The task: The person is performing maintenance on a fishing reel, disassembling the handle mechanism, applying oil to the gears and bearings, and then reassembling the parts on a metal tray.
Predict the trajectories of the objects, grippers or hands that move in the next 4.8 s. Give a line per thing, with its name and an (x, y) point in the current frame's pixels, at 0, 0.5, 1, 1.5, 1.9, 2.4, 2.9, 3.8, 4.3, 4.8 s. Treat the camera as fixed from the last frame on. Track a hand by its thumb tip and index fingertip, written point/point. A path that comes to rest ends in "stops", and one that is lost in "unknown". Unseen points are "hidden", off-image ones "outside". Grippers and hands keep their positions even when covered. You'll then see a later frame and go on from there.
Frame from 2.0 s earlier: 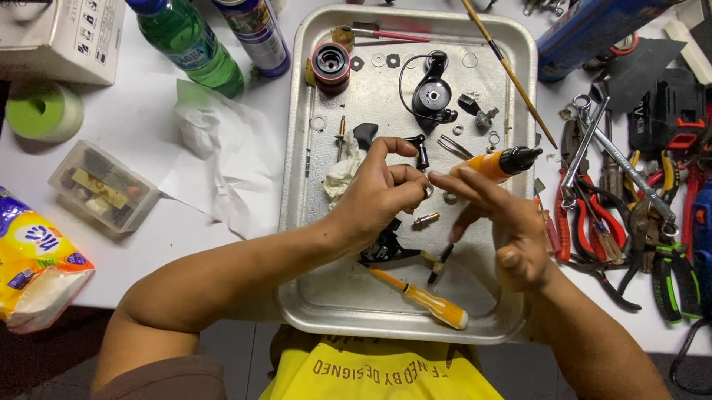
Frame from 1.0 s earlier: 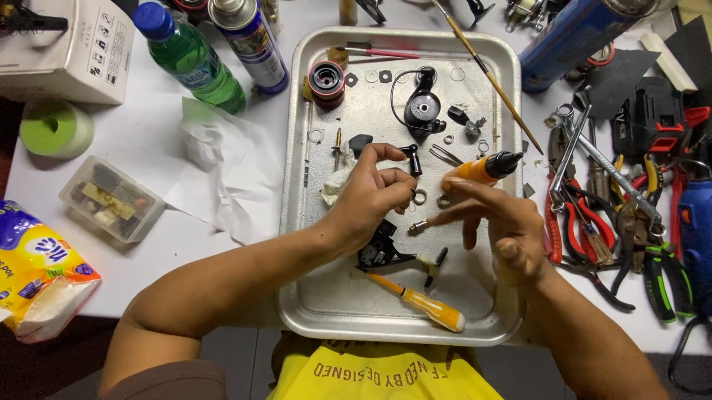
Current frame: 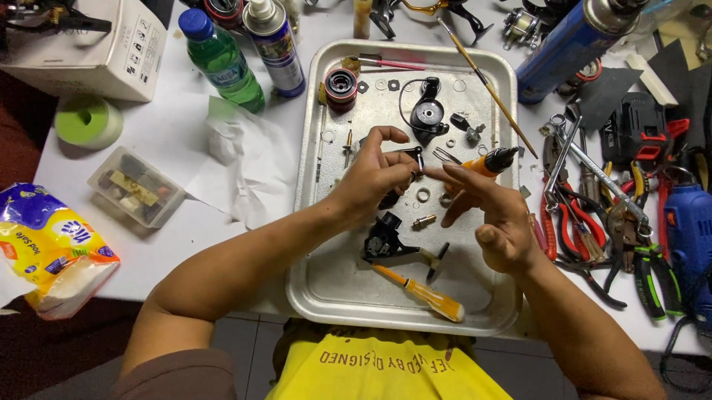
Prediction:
small metal ball bearing: (416, 174) (405, 174) (403, 181) (403, 180) (402, 181) (404, 185) stops
left hand: (410, 175)/(406, 138) (402, 173)/(403, 136) (396, 181)/(400, 142) (398, 184)/(400, 143) (395, 182)/(398, 143) (399, 183)/(399, 145) stops
right hand: (483, 236)/(445, 161) (464, 236)/(431, 160) (458, 243)/(433, 161) (460, 241)/(438, 156) (463, 241)/(441, 162) (454, 247)/(439, 158) (451, 247)/(432, 162) (469, 237)/(441, 168) (454, 241)/(434, 165) (452, 247)/(430, 163)

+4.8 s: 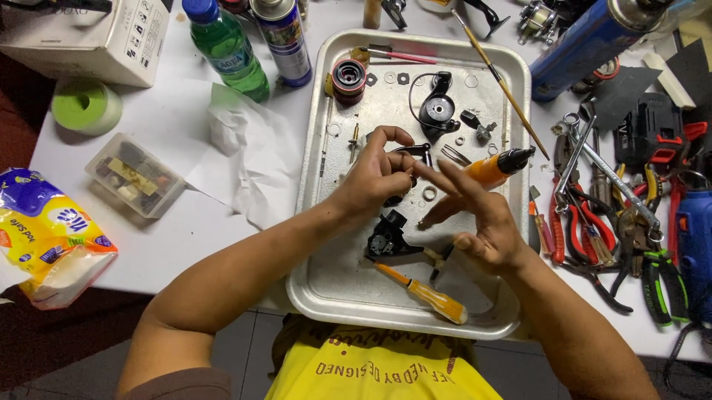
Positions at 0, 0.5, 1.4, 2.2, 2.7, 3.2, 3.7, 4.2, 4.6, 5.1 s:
right hand: (459, 248)/(440, 159) (477, 237)/(452, 163) (477, 240)/(450, 170) (460, 251)/(442, 170) (444, 259)/(432, 167) (450, 264)/(438, 164) (448, 260)/(438, 163) (474, 245)/(447, 169) (467, 250)/(454, 165) (445, 252)/(439, 166)

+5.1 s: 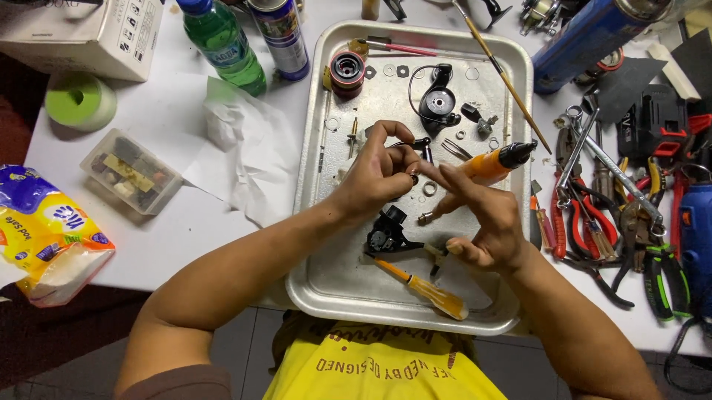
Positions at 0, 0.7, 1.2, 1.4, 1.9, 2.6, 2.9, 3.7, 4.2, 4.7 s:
right hand: (445, 249)/(438, 162) (453, 251)/(446, 165) (456, 245)/(456, 154) (474, 245)/(461, 159) (450, 252)/(443, 161) (458, 251)/(440, 165) (448, 249)/(434, 163) (480, 234)/(459, 153) (478, 245)/(447, 166) (463, 250)/(447, 156)

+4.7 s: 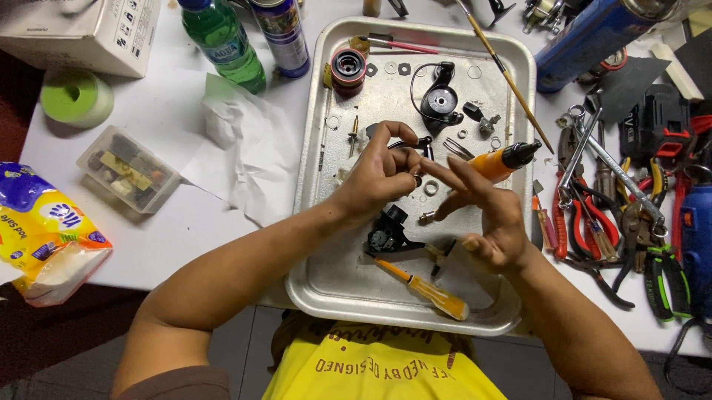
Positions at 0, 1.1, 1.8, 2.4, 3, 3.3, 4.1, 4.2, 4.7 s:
right hand: (467, 251)/(450, 155) (485, 245)/(458, 160) (472, 242)/(462, 149) (455, 252)/(452, 148) (462, 247)/(460, 145) (454, 251)/(447, 155) (463, 246)/(462, 144) (485, 239)/(464, 159) (459, 253)/(434, 165)

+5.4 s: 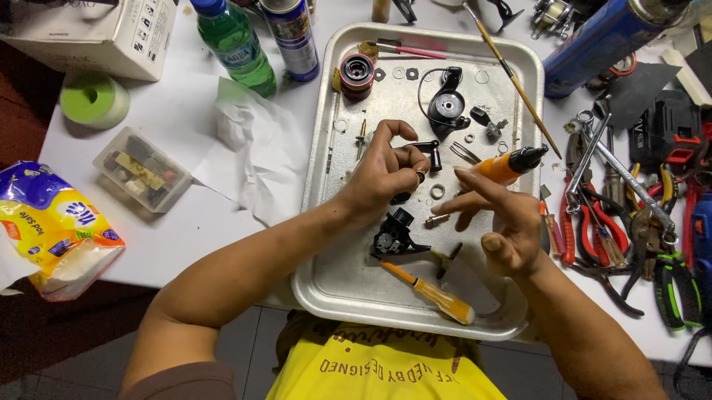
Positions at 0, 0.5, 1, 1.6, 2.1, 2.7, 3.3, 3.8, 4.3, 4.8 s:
small metal ball bearing: (421, 177) (421, 178) (422, 179) (424, 180) (424, 180) (422, 181) (423, 181) (422, 180) (422, 179) (383, 131)
left hand: (412, 181)/(414, 136) (412, 181)/(414, 136) (413, 184)/(418, 138) (415, 183)/(419, 138) (414, 184)/(419, 137) (414, 184)/(418, 139) (415, 183)/(419, 139) (414, 184)/(418, 139) (414, 183)/(417, 139) (373, 138)/(366, 90)
right hand: (490, 246)/(456, 171) (491, 240)/(452, 182) (487, 242)/(457, 173) (477, 243)/(469, 154) (473, 248)/(465, 152) (479, 252)/(471, 153) (474, 253)/(463, 156) (476, 244)/(462, 155) (474, 247)/(461, 161) (433, 225)/(430, 189)

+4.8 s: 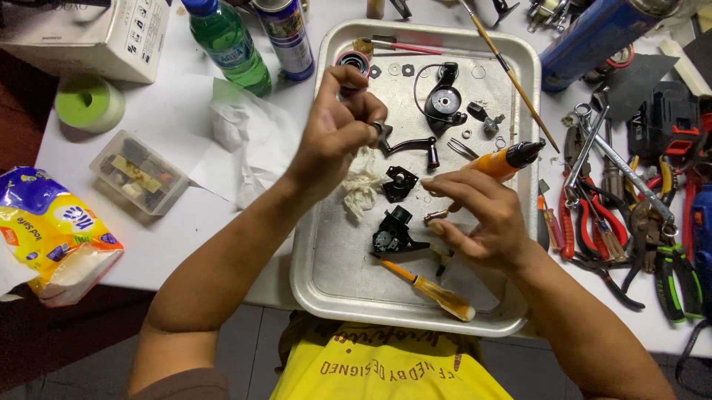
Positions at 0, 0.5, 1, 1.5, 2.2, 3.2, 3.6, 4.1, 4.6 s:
small metal ball bearing: (378, 129) (329, 121) (352, 163) (411, 179) (425, 187) (432, 185) (433, 183) (427, 191) (410, 208)
small crumpled stained tissue: (362, 187) (362, 187) (355, 189) (408, 193) (420, 198) (408, 172) (358, 145) (330, 228) (339, 254)
left hand: (368, 136)/(361, 88) (327, 124)/(299, 80) (349, 168)/(319, 120) (405, 183)/(400, 161) (416, 205)/(418, 189) (400, 171)/(398, 157) (348, 129)/(354, 120) (345, 214)/(351, 215) (410, 216)/(414, 162)
right hand: (431, 223)/(427, 186) (369, 208)/(354, 166) (373, 188)/(369, 173) (436, 194)/(428, 166) (421, 201)/(421, 181) (425, 194)/(429, 175) (429, 193)/(432, 174) (424, 198)/(428, 179) (408, 211)/(408, 194)

